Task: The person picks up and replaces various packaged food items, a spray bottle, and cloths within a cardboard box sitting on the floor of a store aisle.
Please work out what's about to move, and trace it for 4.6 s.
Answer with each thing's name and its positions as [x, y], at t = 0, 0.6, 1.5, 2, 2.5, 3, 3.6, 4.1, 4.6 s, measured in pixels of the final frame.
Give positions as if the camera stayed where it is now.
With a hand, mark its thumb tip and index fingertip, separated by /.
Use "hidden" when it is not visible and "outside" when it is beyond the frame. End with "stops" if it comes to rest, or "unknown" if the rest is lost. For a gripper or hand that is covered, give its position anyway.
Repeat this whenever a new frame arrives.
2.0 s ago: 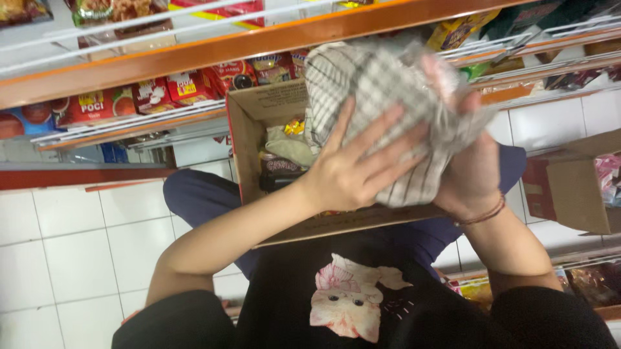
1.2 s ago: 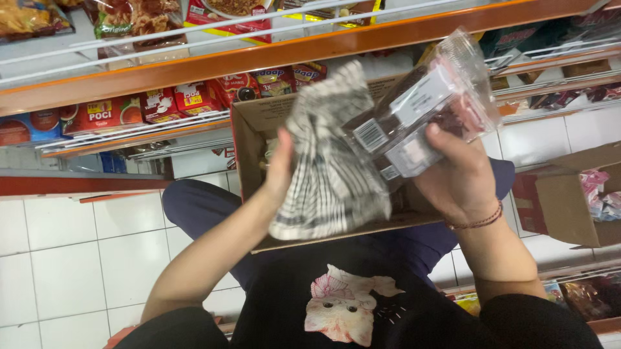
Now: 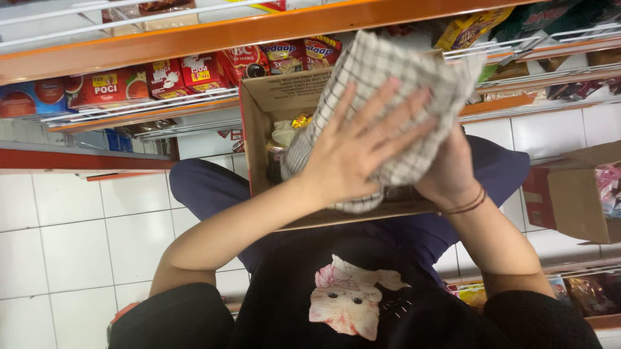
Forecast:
checkered cloth: [393, 107] [368, 112] [366, 167] stops
brown Safari chocolate sprinkles packet: [471, 68] [469, 83] [419, 89] [422, 99] [419, 99] [457, 91] [462, 87] [454, 88] [353, 92]
black barcode scanner: [301, 175] [301, 175] [301, 175] [301, 175] [321, 184] [365, 171] [386, 171] [330, 163] [330, 162]
left hand: [378, 169]/[426, 124] [387, 162]/[416, 154] [429, 145]/[409, 64] [375, 146]/[335, 157] [314, 174]/[330, 153] [357, 223]/[352, 177] [384, 233]/[390, 186] [317, 170]/[327, 153] [357, 177]/[334, 99]
right hand: [453, 96]/[411, 60] [561, 62]/[515, 17] [483, 131]/[473, 67] [423, 118]/[418, 97] [419, 117]/[415, 94] [447, 110]/[447, 89] [452, 105]/[449, 84] [440, 109]/[448, 85] [386, 139]/[376, 91]

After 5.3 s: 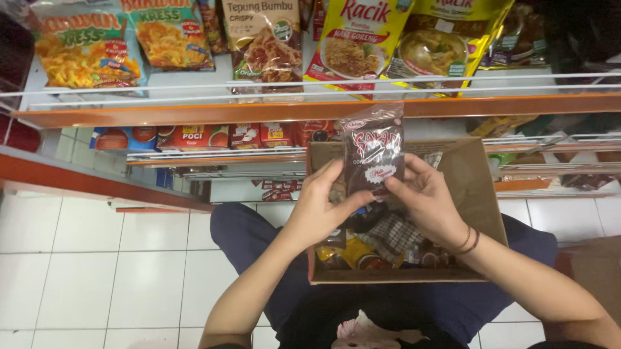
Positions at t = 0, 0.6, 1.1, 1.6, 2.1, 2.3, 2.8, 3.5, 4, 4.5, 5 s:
brown Safari chocolate sprinkles packet: [374, 153] [473, 114] outside outside outside outside hidden hidden hidden hidden hidden
brown Safari chocolate sprinkles packet: [363, 217] [363, 217] [363, 217] [363, 217] [363, 217] [363, 217] [363, 217] [363, 217] [375, 231] [388, 246] [410, 204]
left hand: [365, 194]/[358, 167] [443, 172]/[433, 93] [593, 117]/[600, 23] outside outside [618, 97]/outside [440, 175]/[441, 169] [326, 260]/[333, 254] [340, 250]/[340, 247] [385, 226]/[378, 233] [433, 265]/[436, 255]
right hand: [389, 184]/[388, 161] [484, 153]/[511, 119] outside outside outside outside [508, 149]/[518, 137] [391, 208]/[386, 201] [388, 209]/[384, 200] [391, 203]/[392, 225] [400, 204]/[390, 206]

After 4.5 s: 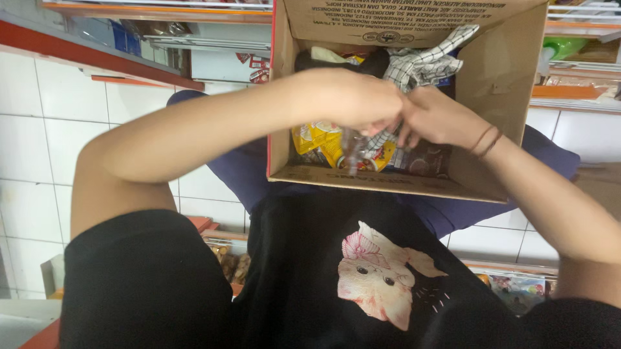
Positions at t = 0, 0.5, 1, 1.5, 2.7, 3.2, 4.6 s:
brown Safari chocolate sprinkles packet: [361, 145] [384, 83] [542, 35] outside hidden hidden hidden
left hand: [377, 124]/[368, 131] [422, 174]/[429, 162] [448, 124]/[457, 3] [492, 102]/[512, 18] outside outside [401, 118]/[429, 115]
right hand: [391, 94]/[388, 124] [401, 95]/[387, 97] [519, 58]/[510, 18] [534, 100]/outside outside outside [484, 63]/[486, 48]

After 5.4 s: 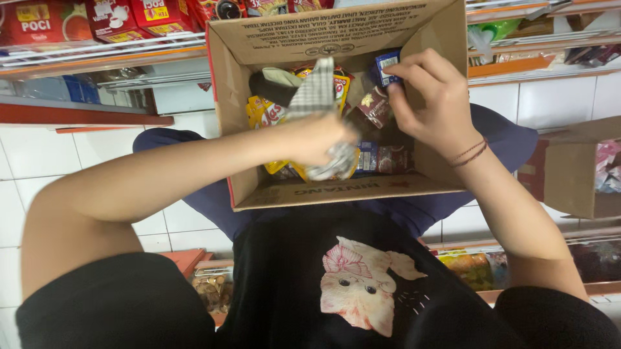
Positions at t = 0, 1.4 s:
checkered cloth: [320, 111] [424, 56]
black barcode scanner: [272, 89] [290, 127]
left hand: [324, 155]/[344, 145] [309, 108]/[310, 98]
right hand: [390, 87]/[390, 69] [419, 66]/[446, 41]

